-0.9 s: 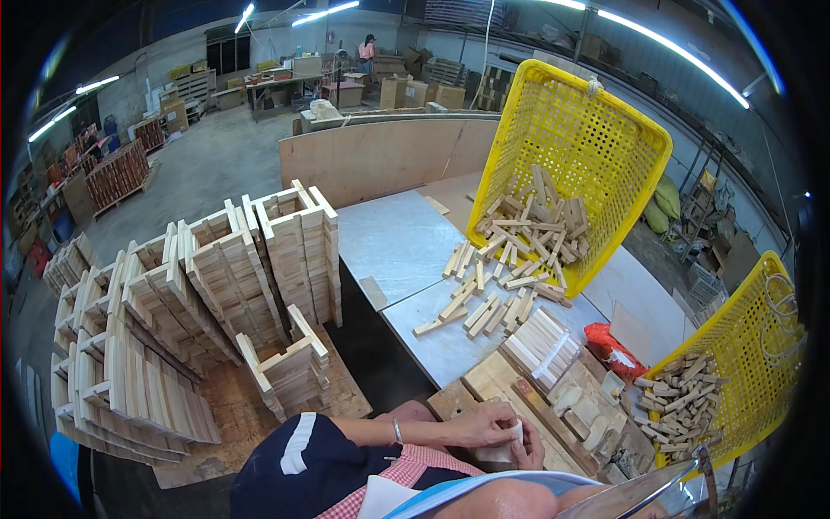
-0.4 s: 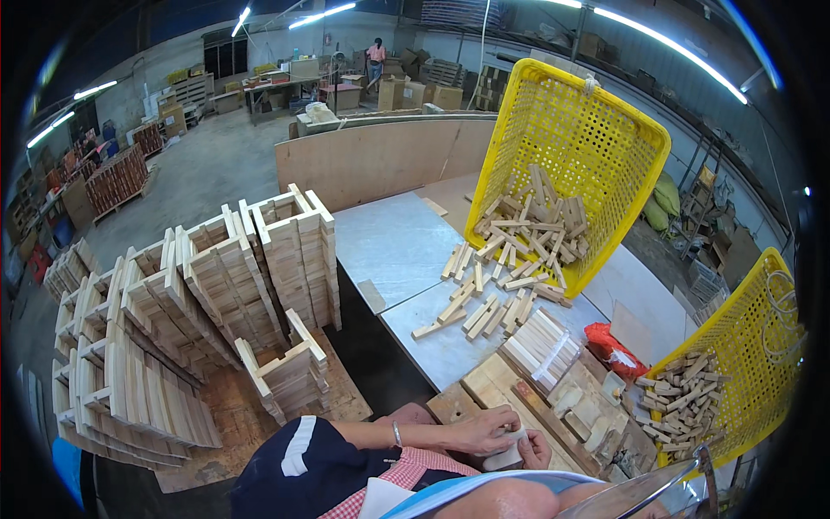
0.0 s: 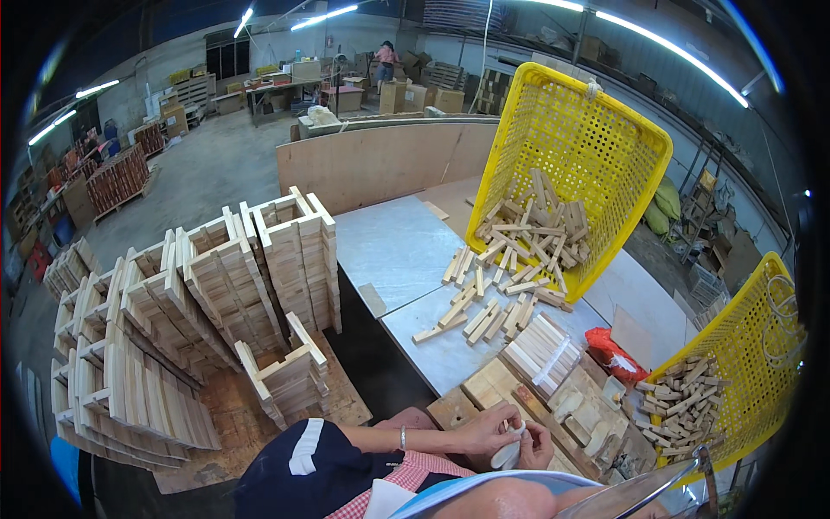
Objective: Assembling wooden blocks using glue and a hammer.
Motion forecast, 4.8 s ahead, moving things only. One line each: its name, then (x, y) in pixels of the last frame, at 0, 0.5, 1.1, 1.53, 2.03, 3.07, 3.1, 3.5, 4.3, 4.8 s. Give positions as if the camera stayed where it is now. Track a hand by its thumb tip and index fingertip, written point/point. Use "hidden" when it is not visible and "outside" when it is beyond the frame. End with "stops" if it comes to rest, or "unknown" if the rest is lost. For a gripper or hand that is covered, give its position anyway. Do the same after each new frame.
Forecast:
small white cloth: (507, 453) (514, 441) (530, 440) (536, 448) (534, 467) (582, 411) (585, 400) (566, 339) (533, 383) (570, 350)
left hand: (516, 438)/(514, 426) (518, 428)/(515, 416) (519, 440)/(526, 431) (519, 453)/(531, 443) (524, 396)/(532, 384) (548, 344)/(550, 325) stops
right hand: (526, 431)/(523, 426) (508, 437)/(522, 418) (529, 437)/(538, 424) (532, 445)/(544, 432) (525, 473)/(540, 459) (574, 422)/(580, 406) (579, 408)/(584, 393) (566, 341)/(568, 334) (535, 385)/(534, 379) (567, 353)/(568, 346)

